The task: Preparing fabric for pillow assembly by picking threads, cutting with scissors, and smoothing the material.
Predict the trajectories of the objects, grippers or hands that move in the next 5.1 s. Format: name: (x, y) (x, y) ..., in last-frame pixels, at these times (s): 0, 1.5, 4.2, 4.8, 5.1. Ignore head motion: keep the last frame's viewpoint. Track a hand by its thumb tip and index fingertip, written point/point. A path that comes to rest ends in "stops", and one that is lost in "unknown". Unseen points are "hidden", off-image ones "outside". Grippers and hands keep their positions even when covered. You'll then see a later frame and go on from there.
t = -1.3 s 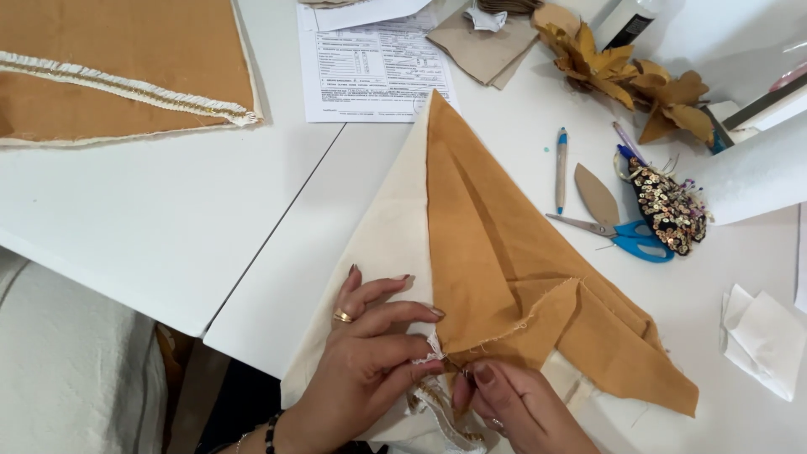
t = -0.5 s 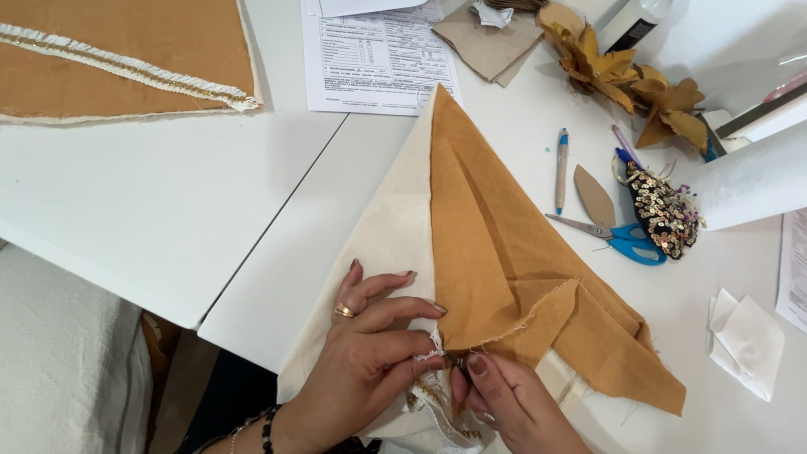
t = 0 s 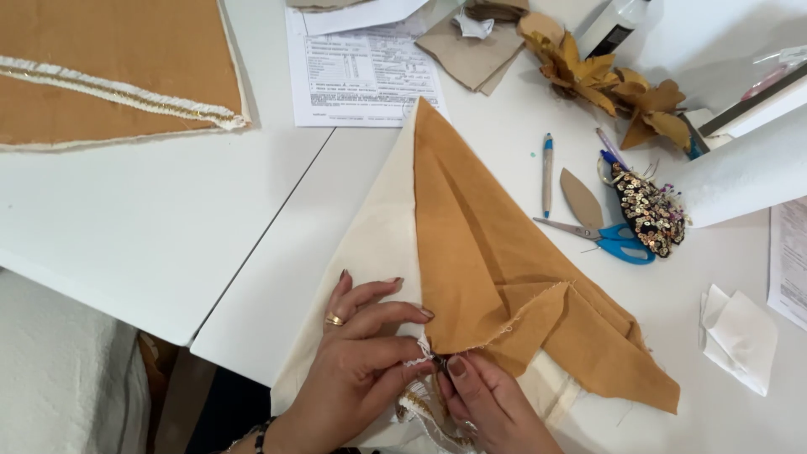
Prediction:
ochre and cream fabric pillow cover with fringe trim: (456, 300) (480, 303) (466, 310) (553, 317) (693, 373)
small blue-handled thread snips: (444, 366) (486, 370) (640, 403) outside outside
left hand: (431, 366)/(422, 363) (429, 361)/(421, 356) outside/(462, 432) (414, 417)/(416, 374) (328, 297)/(349, 248)
right hand: (453, 362)/(433, 378) (463, 361)/(465, 337) (606, 404)/(620, 367) outside outside

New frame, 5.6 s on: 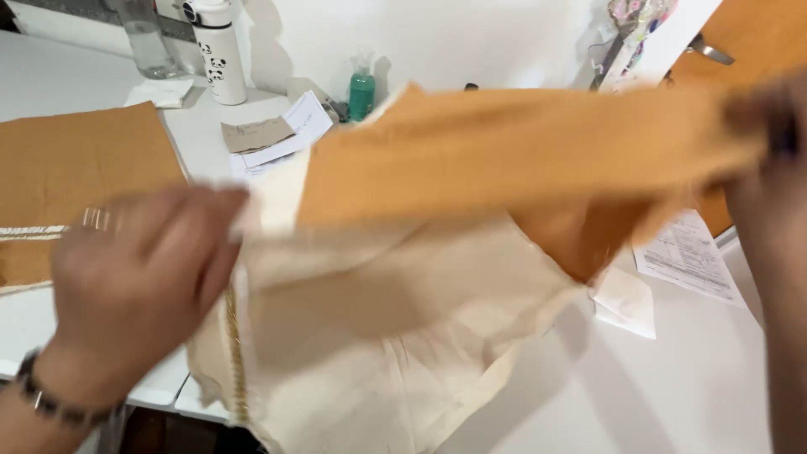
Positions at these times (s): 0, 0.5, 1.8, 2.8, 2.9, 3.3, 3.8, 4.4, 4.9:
ochre and cream fabric pillow cover with fringe trim: (422, 240) (401, 310) (425, 307) (437, 311) (437, 311) (436, 302) (454, 300) (456, 295) (450, 299)
small blue-handled thread snips: (782, 132) hidden (444, 430) (429, 424) (431, 425) (462, 374) (473, 274) (486, 282) (469, 292)
left hand: (242, 229)/(238, 200) (282, 383)/(285, 373) (340, 304)/(349, 295) (385, 349)/(391, 346) (379, 343)/(384, 342) (407, 342)/(416, 337) (416, 293)/(414, 305) (425, 296)/(409, 272) (433, 317)/(426, 319)
right hand: (731, 145)/(738, 114) (585, 382)/(570, 363) (438, 411)/(422, 404) (431, 398)/(417, 390) (434, 400)/(420, 391) (462, 357)/(437, 346) (445, 299)/(441, 278) (458, 300)/(458, 291) (442, 303)/(433, 303)

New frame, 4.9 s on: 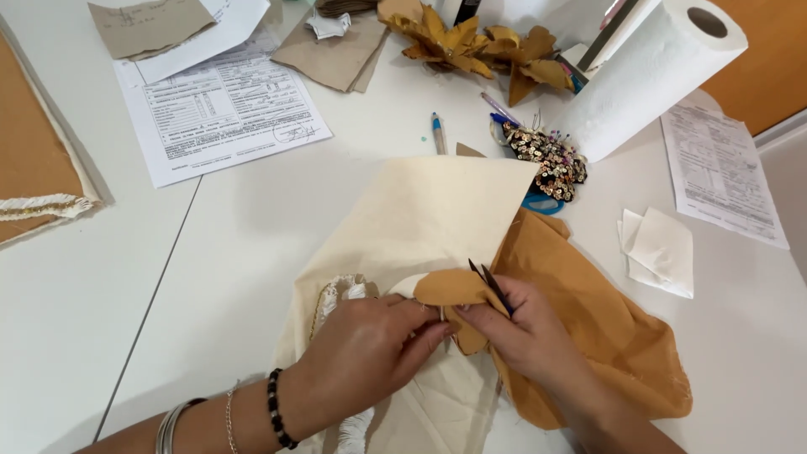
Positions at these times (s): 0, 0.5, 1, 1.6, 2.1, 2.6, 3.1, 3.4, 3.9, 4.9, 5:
ochre and cream fabric pillow cover with fringe trim: (467, 300) (466, 297) (465, 297) (464, 296) (463, 296) (468, 295) (469, 290) (457, 288) (442, 281) (434, 284) (434, 284)
small blue-handled thread snips: (494, 289) (491, 286) (491, 282) (494, 302) (486, 296) (483, 289) (540, 261) (478, 336) (452, 312) stops
left hand: (445, 333)/(433, 329) (450, 333)/(442, 333) (435, 322)/(418, 346) (423, 329)/(421, 337) (449, 326)/(414, 340) (439, 323)/(434, 339) (438, 308)/(431, 326) (438, 309)/(425, 332) (431, 311)/(420, 332) (423, 309)/(392, 332) (423, 309)/(392, 332)
right hand: (456, 306)/(441, 301) (458, 300)/(444, 303) (459, 298)/(444, 297) (455, 320)/(452, 309) (453, 322)/(444, 310) (453, 314)/(441, 295) (500, 305)/(520, 253) (489, 309)/(448, 352) (463, 311)/(465, 345) stops

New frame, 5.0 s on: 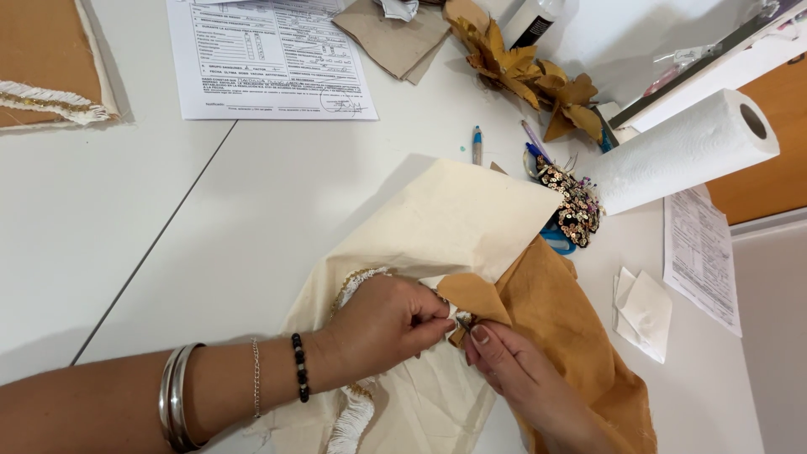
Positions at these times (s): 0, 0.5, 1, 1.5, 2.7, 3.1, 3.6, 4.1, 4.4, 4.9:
ochre and cream fabric pillow cover with fringe trim: (469, 300) (470, 301) (475, 301) (482, 306) (487, 304) (484, 305) (487, 303) (476, 302) stops
small blue-handled thread snips: (467, 328) (462, 328) (507, 343) (499, 341) (506, 341) (499, 338) (522, 334) (474, 334) (469, 331) (464, 329)
right hand: (479, 329)/(473, 366) (471, 331)/(477, 363) (467, 339)/(470, 328) (469, 335)/(467, 324) (462, 336)/(474, 316) (469, 327)/(475, 321) (491, 323)/(495, 301) (493, 338)/(464, 367) (488, 336)/(462, 367) (475, 334)/(468, 370)

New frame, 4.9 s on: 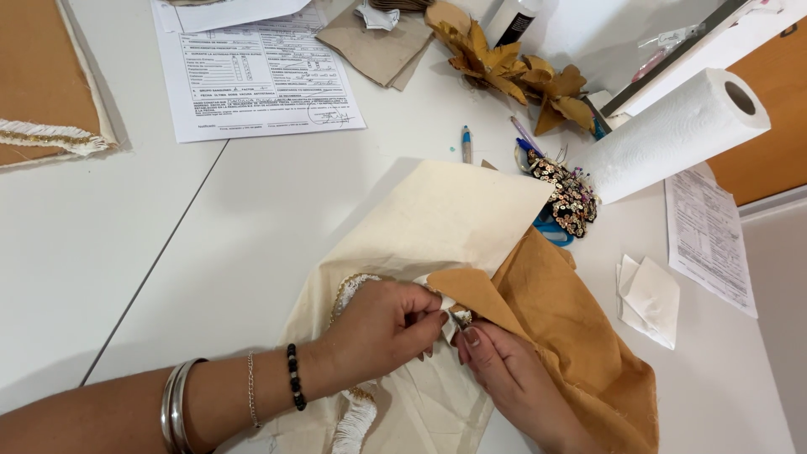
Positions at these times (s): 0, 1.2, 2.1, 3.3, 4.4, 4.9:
small blue-handled thread snips: (460, 325) (497, 328) (498, 323) (512, 331) (469, 332) (462, 331)
left hand: (442, 318)/(421, 346) (452, 326)/(426, 350) (467, 340)/(419, 351) (453, 327)/(435, 354) stops
right hand: (471, 330)/(467, 366) (463, 327)/(462, 317) (469, 321)/(467, 317) (530, 330)/(491, 331) (482, 333)/(472, 369) (470, 333)/(474, 370)

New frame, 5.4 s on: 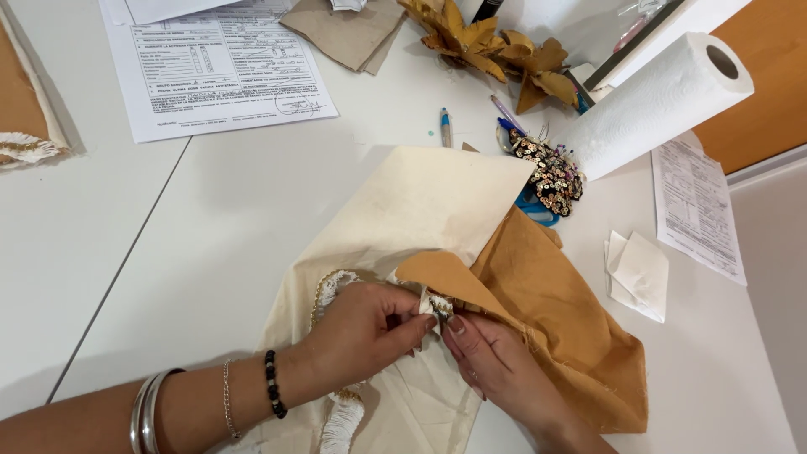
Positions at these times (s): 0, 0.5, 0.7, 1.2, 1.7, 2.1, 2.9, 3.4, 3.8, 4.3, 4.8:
small blue-handled thread snips: (445, 320) (492, 322) (487, 311) (494, 304) (494, 321) (492, 325) (488, 329) (492, 319) (492, 315) (489, 324) (483, 316)
left hand: (431, 321)/(400, 346) (434, 323)/(399, 346) (431, 324)/(400, 343) (433, 319)/(401, 342) (433, 320)/(406, 340) (432, 314)/(442, 304) (452, 330)/(444, 301) (435, 307)/(430, 308) (434, 308)/(426, 321) (448, 322)/(444, 311) (438, 313)/(438, 315)
right hand: (454, 320)/(459, 358) (453, 324)/(453, 305) (452, 311)/(453, 306) (462, 305)/(460, 301) (452, 317)/(453, 304) (450, 320)/(454, 314) (453, 321)/(452, 311) (458, 314)/(457, 312) (462, 308)/(459, 309) (456, 320)/(457, 305) (455, 315)/(456, 299)

